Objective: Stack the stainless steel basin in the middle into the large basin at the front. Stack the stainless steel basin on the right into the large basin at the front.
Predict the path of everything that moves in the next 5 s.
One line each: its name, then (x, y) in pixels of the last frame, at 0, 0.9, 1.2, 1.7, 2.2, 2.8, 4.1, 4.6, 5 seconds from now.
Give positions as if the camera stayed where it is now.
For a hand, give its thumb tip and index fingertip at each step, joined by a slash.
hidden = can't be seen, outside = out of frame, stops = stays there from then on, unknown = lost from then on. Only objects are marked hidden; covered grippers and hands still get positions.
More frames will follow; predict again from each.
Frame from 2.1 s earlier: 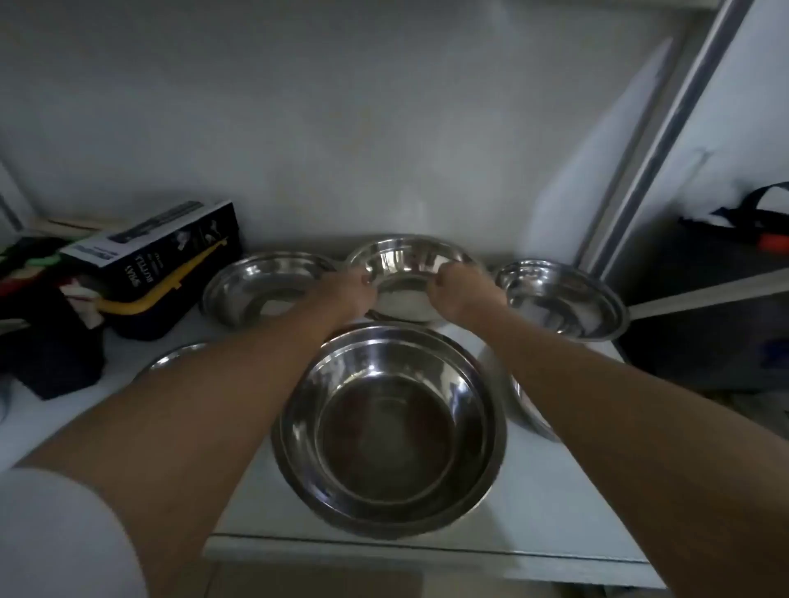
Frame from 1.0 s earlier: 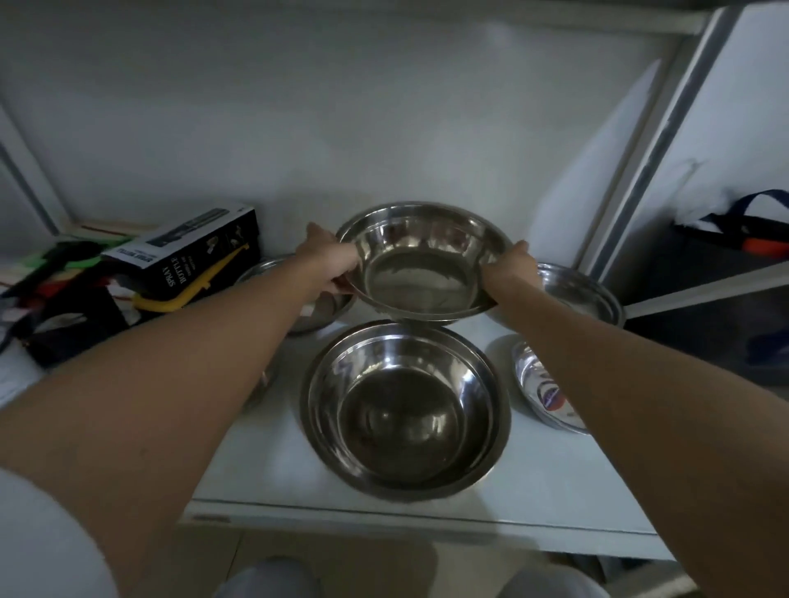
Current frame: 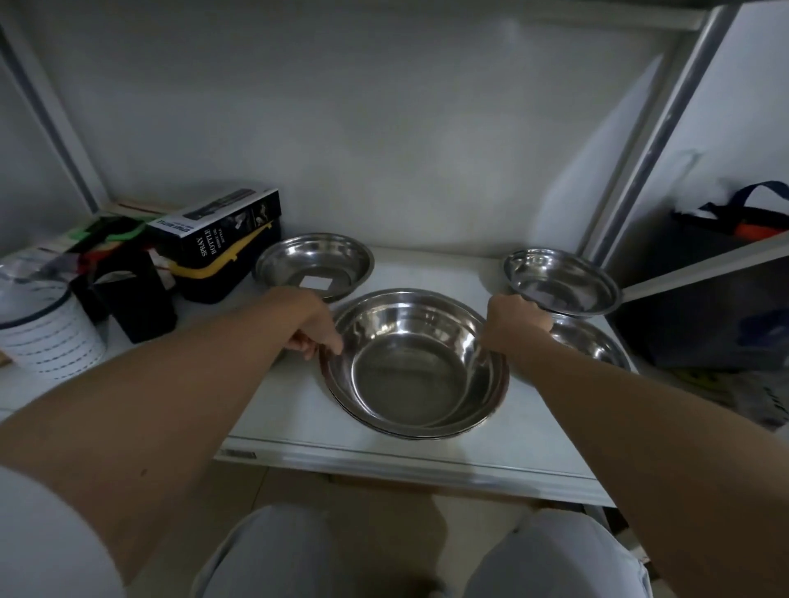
wide stainless steel basin: (413, 361) (406, 387) stops
steel basin with white label: (314, 268) (315, 264) (356, 247) (420, 262) (427, 262) (428, 263) hidden hidden hidden
plain medium steel basin: (561, 281) (561, 281) (561, 281) (561, 281) (563, 279) (495, 215) (421, 261) (426, 242) (442, 270)
left hand: (334, 350)/(314, 355) (272, 270)/(263, 276) (311, 260)/(308, 267) (376, 269)/(367, 270) (396, 254)/(382, 246) (444, 202)/(437, 227) (374, 270)/(367, 275) (368, 244)/(360, 245) (362, 262)/(369, 274)
right hand: (488, 329)/(496, 324) (357, 267)/(362, 263) (395, 250)/(405, 245) (462, 271)/(461, 275) (513, 290)/(518, 280) (473, 245)/(467, 240) (464, 274)/(468, 269) (484, 247)/(484, 248) (512, 257)/(514, 264)

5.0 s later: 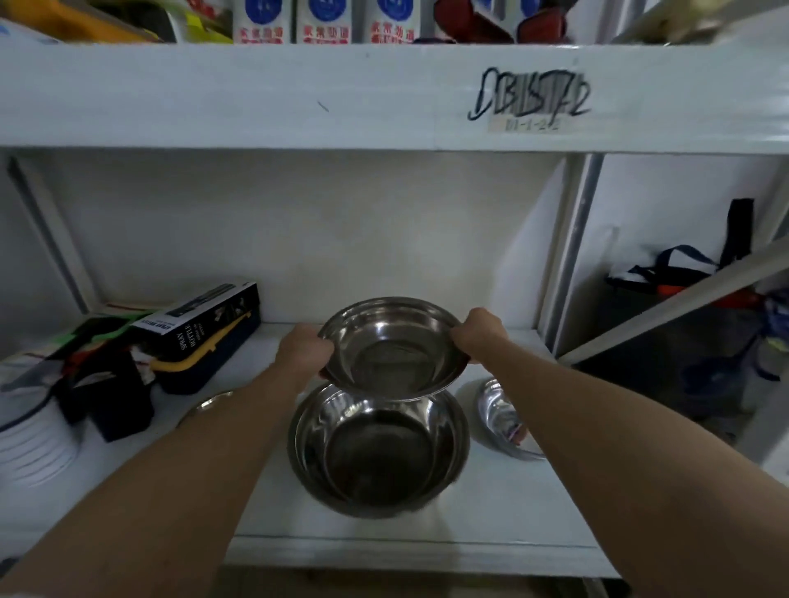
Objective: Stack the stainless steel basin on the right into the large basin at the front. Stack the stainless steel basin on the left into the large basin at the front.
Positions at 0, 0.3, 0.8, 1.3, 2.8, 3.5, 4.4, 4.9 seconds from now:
plain medium steel basin: (393, 349) (394, 401) (379, 426) (384, 435) (396, 474) stops
steel basin with red and blue sticker: (509, 419) (509, 419) (509, 419) (509, 419) (466, 367) (362, 432) (350, 420) (350, 420)
small stainless steel basin: (207, 409) (207, 409) (207, 409) (207, 409) (207, 409) (207, 409) (207, 409) (228, 423)
left hand: (326, 346)/(331, 357) (318, 394)/(321, 405) (303, 410)/(303, 418) (314, 399)/(313, 399) (416, 342)/(422, 347) (312, 392)/(314, 403) (202, 406)/(203, 390) (200, 410)/(195, 409)
right hand: (460, 330)/(462, 337) (468, 380)/(477, 389) (440, 404)/(444, 405) (450, 401)/(451, 394) (500, 345)/(504, 355) (412, 393)/(409, 389) (264, 384)/(270, 378) (257, 400)/(261, 395)

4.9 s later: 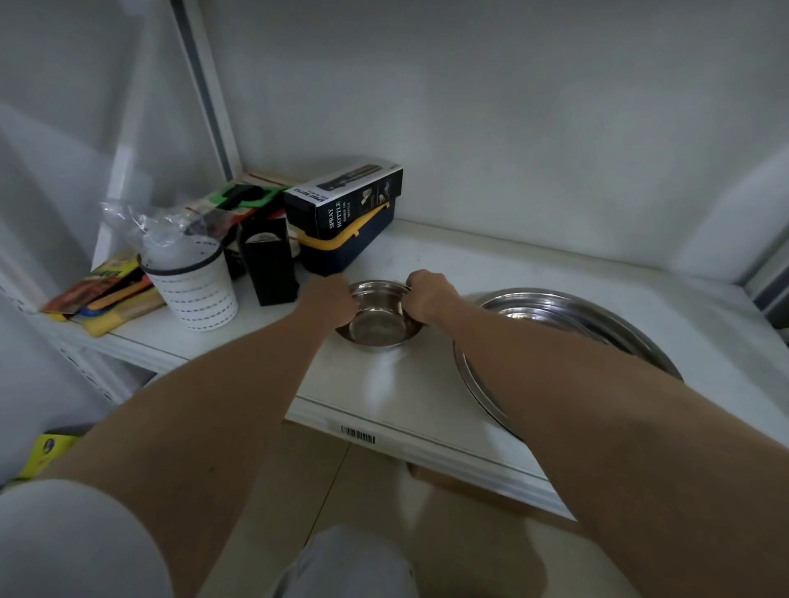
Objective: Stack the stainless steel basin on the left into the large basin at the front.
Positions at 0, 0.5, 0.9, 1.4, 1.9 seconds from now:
small stainless steel basin: (378, 313) (434, 279) (556, 299) (556, 352) (546, 353)
left hand: (351, 294)/(342, 292) (401, 253)/(400, 247) (517, 272)/(516, 263) (509, 320)/(503, 322) (511, 316)/(510, 301)
right hand: (409, 296)/(409, 292) (471, 264)/(467, 262) (591, 289)/(586, 279) (601, 340)/(590, 337) (589, 343)/(576, 322)

